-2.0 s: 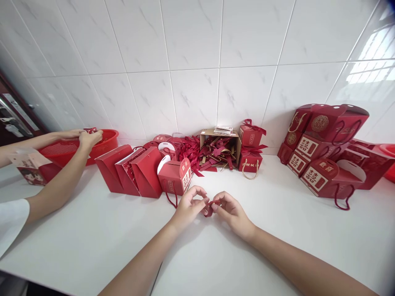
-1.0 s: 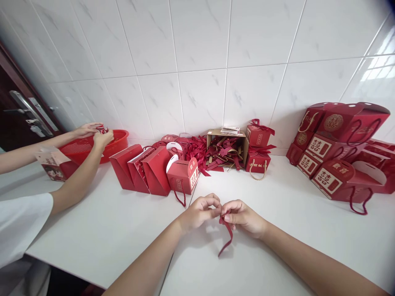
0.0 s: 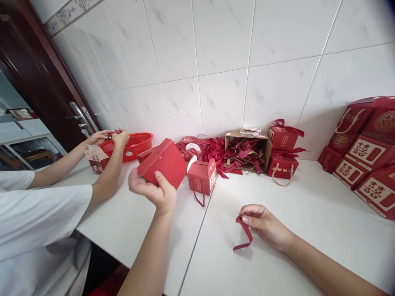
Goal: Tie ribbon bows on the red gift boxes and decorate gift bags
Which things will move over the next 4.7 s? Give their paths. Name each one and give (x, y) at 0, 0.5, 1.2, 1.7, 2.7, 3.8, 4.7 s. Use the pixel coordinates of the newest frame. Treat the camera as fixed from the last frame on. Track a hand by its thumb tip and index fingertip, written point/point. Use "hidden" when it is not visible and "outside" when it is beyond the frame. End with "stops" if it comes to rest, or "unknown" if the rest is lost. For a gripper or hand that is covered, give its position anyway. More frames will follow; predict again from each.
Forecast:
red ribbon strap with flower-shaped end: (246, 232) (234, 233) (240, 195) (243, 179) (268, 184) stops
plain red gift bag: (164, 165) (168, 174) (155, 170) (199, 181) (229, 193) (228, 192) (234, 200)
white illustrated wedding card: hidden hidden hidden hidden (248, 128) (249, 129) (260, 158)
left hand: (164, 172)/(139, 168) (169, 187)/(140, 198) (158, 179)/(130, 187) (189, 193)/(177, 194) (216, 184)/(218, 176) (217, 184)/(219, 180) (221, 185)/(222, 182)
right hand: (241, 218)/(238, 219) (236, 226)/(236, 226) (223, 172)/(224, 169) (245, 178)/(244, 177) (255, 128)/(257, 124) (255, 113)/(256, 115) (270, 168)/(266, 154)

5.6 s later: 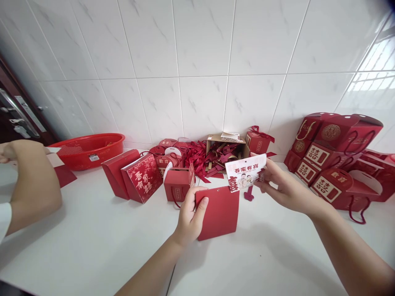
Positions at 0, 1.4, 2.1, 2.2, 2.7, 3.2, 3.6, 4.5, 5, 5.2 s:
red ribbon strap with flower-shaped end: (249, 193) hidden hidden hidden hidden (252, 193) (255, 192) (274, 211) (261, 211) (260, 204)
plain red gift bag: (217, 213) (219, 217) (220, 217) (220, 218) (220, 217) (217, 214) (218, 216) (234, 249) (237, 249) (232, 244)
white illustrated wedding card: (246, 173) (221, 204) (220, 205) (221, 206) (220, 204) (216, 202) (218, 204) (236, 238) (237, 240) (233, 233)
left hand: (205, 197)/(207, 192) (209, 196)/(207, 190) (209, 196)/(208, 192) (209, 196)/(208, 193) (210, 196)/(207, 187) (142, 182)/(144, 178) (112, 165)/(118, 167) (220, 217)/(221, 217) (224, 223)/(226, 222) (219, 213)/(221, 212)
right hand: (256, 183)/(246, 162) (224, 192)/(220, 189) (224, 192)/(220, 191) (224, 193)/(220, 191) (229, 186)/(223, 180) (251, 200)/(244, 192) (251, 190)/(243, 191) (253, 187)/(252, 189) (240, 197)/(240, 199) (249, 189)/(249, 191)

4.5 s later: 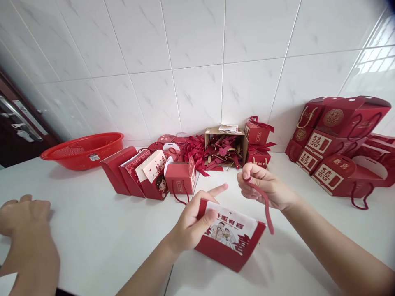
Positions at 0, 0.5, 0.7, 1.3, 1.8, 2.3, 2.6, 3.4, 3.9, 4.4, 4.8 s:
red ribbon strap with flower-shaped end: (264, 200) (252, 202) (251, 194) (227, 211) (220, 211) (221, 209) (220, 208) (220, 207) (221, 203) (221, 201) (220, 200)
plain red gift bag: (228, 238) (230, 239) (226, 234) (221, 222) (221, 221) (218, 218) (218, 217) (217, 218) (218, 218) stops
white illustrated wedding card: (230, 229) (231, 230) (228, 223) (219, 207) (222, 208) (218, 208) (218, 208) (216, 206) (216, 206) (216, 207) (219, 211)
left hand: (214, 208)/(215, 209) (218, 214)/(220, 213) (214, 205)/(216, 204) (209, 197)/(210, 191) (211, 203)/(212, 196) (210, 206)/(212, 200) (210, 206)/(212, 200) (210, 208)/(212, 200) (210, 205)/(210, 200) (209, 204)/(211, 199) (217, 211)/(212, 202)
right hand: (247, 178)/(247, 180) (233, 188)/(234, 190) (242, 179)/(242, 182) (235, 194)/(221, 205) (231, 196)/(222, 205) (231, 199)/(225, 207) (230, 198)/(224, 204) (229, 201)/(218, 204) (227, 199)/(221, 196) (227, 199)/(223, 200) (226, 197)/(228, 186)

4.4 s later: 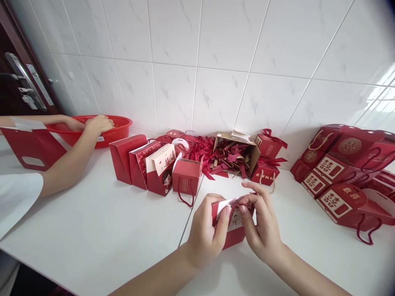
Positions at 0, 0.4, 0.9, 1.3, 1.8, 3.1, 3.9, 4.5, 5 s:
red ribbon strap with flower-shaped end: (238, 208) (238, 207) (239, 203) (240, 193) (306, 199) (349, 204) (336, 200) (324, 194) (299, 178)
plain red gift bag: (232, 225) (241, 226) (253, 226) (291, 215) hidden hidden hidden hidden hidden
white illustrated wedding card: (232, 214) (236, 218) (239, 216) (259, 205) (302, 210) (371, 208) (337, 175) (331, 183) (306, 194)
left hand: (224, 209)/(227, 203) (232, 218)/(230, 207) (226, 214)/(227, 205) (224, 202)/(217, 199) (308, 174)/(303, 170) (329, 197)/(364, 208) (306, 190)/(331, 196) (303, 189)/(325, 188) (295, 177)/(296, 164)
right hand: (244, 207)/(240, 208) (244, 204)/(250, 194) (236, 205)/(243, 193) (254, 189)/(271, 199) (297, 226)/(311, 232) (341, 213)/(351, 220) (335, 199)/(348, 184) (331, 199)/(338, 198) (300, 185)/(307, 195)

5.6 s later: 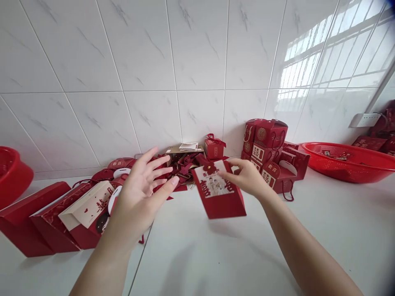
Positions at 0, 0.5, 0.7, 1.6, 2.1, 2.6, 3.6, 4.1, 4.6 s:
red ribbon strap with flower-shaped end: (210, 168) (248, 151) (248, 149) (238, 144) stops
plain red gift bag: (220, 192) (242, 168) (242, 165) (219, 162) stops
white illustrated wedding card: (215, 181) (244, 158) (244, 155) (234, 153) stops
gift bag with cartoon couple and cream flap: (90, 215) (90, 215) (90, 215) (90, 215) hidden hidden (159, 193) (81, 208) (96, 212)
red ribbon strap with flower-shaped end: hidden hidden hidden hidden hidden hidden hidden (186, 175) (186, 166)
right hand: (219, 172)/(218, 170) (247, 160)/(255, 151) (246, 161)/(250, 155) (232, 170)/(232, 167) (207, 203)/(204, 199) (205, 198)/(204, 194) (162, 161)/(171, 161) (187, 180)/(184, 172) (185, 158)/(189, 153)

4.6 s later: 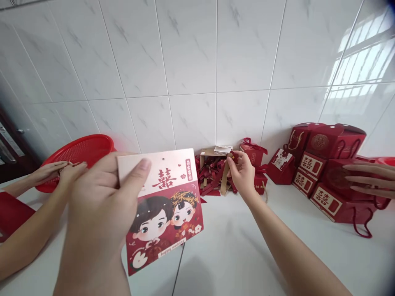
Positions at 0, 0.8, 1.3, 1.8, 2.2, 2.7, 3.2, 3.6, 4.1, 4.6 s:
gift bag with cartoon couple and cream flap: (163, 206) (171, 208) outside outside (229, 266) (236, 210) (247, 202) (256, 204) (256, 201) (233, 217)
red ribbon strap with flower-shaped end: (228, 169) (228, 190) (295, 286) (274, 262) (258, 222) (272, 230) (280, 220) (259, 223) (248, 189) (225, 262)
left hand: (152, 162)/(145, 169) (168, 169)/(164, 177) unknown
right hand: (228, 159)/(231, 155) (233, 182)/(230, 176) unknown

